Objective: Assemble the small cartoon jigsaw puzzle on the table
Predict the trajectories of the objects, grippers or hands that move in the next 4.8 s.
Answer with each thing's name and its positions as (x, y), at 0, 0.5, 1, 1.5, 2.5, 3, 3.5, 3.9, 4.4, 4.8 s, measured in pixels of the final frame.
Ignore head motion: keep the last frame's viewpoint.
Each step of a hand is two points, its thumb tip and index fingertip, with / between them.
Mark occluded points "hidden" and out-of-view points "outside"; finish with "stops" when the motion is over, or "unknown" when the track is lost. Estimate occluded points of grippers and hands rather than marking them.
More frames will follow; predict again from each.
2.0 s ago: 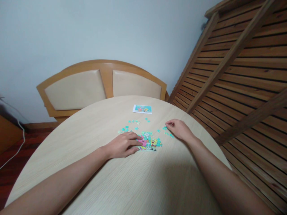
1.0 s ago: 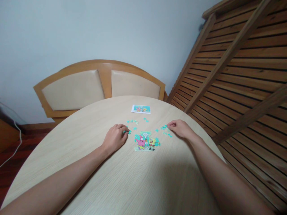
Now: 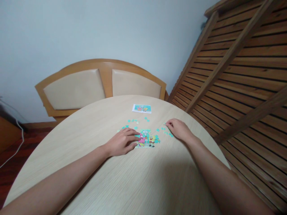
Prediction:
small turquoise puzzle piece: (166, 133) (166, 133) (166, 133) (167, 133) (155, 131) (152, 131) (151, 131) (151, 132) (151, 132) hidden
right hand: (167, 124)/(166, 125) (168, 124)/(166, 123) (168, 125)/(167, 126) (170, 135)/(173, 137) (156, 131)/(153, 130) (154, 132)/(150, 130) (155, 132)/(150, 129) (155, 133)/(150, 129) (155, 133)/(150, 130) (165, 124)/(163, 122)

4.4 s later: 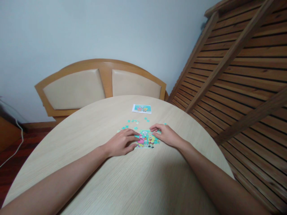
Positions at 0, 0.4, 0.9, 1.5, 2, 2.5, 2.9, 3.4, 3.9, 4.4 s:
partly assembled cartoon jigsaw puzzle: (145, 139) (145, 139) (145, 139) (145, 140) (147, 142) (148, 142) (149, 144) stops
small turquoise puzzle piece: (163, 128) (163, 128) (161, 129) (161, 131) (157, 131) (154, 131) (150, 131) (144, 131) (143, 132) (143, 133)
right hand: (154, 134)/(150, 130) (164, 124)/(162, 123) (162, 130)/(161, 130) (161, 132)/(161, 133) (158, 130)/(156, 131) (156, 131)/(153, 132) (151, 133)/(149, 130) (144, 131)/(142, 128) (143, 132)/(142, 129) (144, 132)/(141, 132)

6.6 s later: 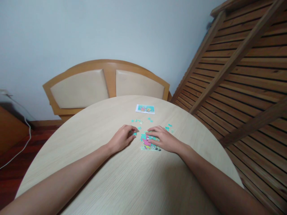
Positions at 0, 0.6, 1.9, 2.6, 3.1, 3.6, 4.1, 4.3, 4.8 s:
small turquoise puzzle piece: (135, 134) (142, 139) (142, 141) (141, 141) stops
left hand: (135, 136)/(138, 132) (142, 140)/(143, 140) (142, 142)/(143, 142) (140, 141)/(141, 140) (138, 148)/(143, 146) (123, 129)/(123, 128) (122, 131)/(123, 131) (122, 131)/(123, 130) (127, 133)/(126, 133)

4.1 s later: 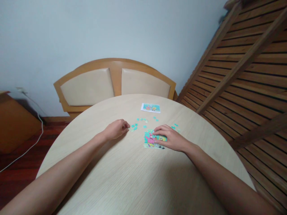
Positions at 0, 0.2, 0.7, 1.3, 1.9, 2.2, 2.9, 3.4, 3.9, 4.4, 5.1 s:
pale green puzzle piece: (130, 128) (130, 129) (133, 131) (137, 137) (140, 142) (142, 144) (142, 144) (141, 141) (141, 140) (142, 141) (149, 139)
left hand: (128, 129)/(129, 129) (128, 129)/(129, 128) (133, 131)/(132, 131) (137, 139)/(140, 137) (138, 144)/(145, 142) (142, 145)/(146, 144) (141, 145)/(143, 145) (138, 141)/(143, 141) (141, 140)/(144, 138) (142, 140)/(142, 143) (150, 139)/(148, 141)

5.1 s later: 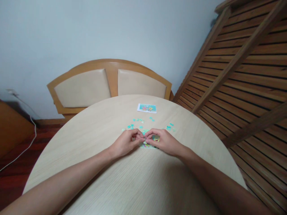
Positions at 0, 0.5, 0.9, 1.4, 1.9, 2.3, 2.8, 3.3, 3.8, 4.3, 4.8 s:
pale green puzzle piece: (145, 139) (163, 140) (163, 144) (164, 144) stops
pale yellow-green puzzle piece: (123, 130) (123, 130) (123, 130) (123, 130) (124, 129) (125, 128) (124, 129) (127, 132) (130, 136) (133, 137) (146, 136)
left hand: (145, 140)/(144, 141) (147, 154)/(151, 148) (146, 152)/(150, 148) (146, 152)/(150, 148) (138, 136)/(141, 134) (124, 129)/(125, 125) (124, 131)/(123, 131) (124, 132)/(127, 131) (127, 134)/(129, 135) (132, 137)/(133, 137) (145, 139)/(144, 139)
right hand: (146, 140)/(144, 138) (163, 140)/(161, 140) (166, 145)/(163, 144) (166, 145)/(163, 144) (163, 134)/(162, 136) (163, 131)/(162, 131) (161, 132)/(159, 132) (158, 135)/(156, 135) (154, 138)/(151, 136) (154, 137)/(151, 136) (148, 139)/(144, 135)

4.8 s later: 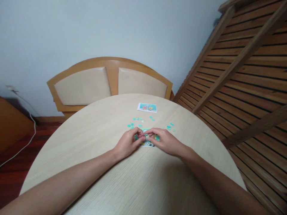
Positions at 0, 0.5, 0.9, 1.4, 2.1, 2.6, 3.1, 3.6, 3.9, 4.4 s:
pale yellow-green puzzle piece: (146, 136) (156, 133) (157, 137) (157, 142) (156, 143) stops
left hand: (145, 138)/(144, 138) (146, 152)/(151, 149) stops
right hand: (148, 138)/(143, 135) (156, 133)/(155, 133) (156, 138)/(157, 137) (156, 143)/(157, 143) (157, 143)/(157, 143) (158, 145)/(157, 146) (167, 127)/(166, 128) (172, 125)/(171, 125) (171, 127)/(170, 127) (173, 130)/(175, 131)

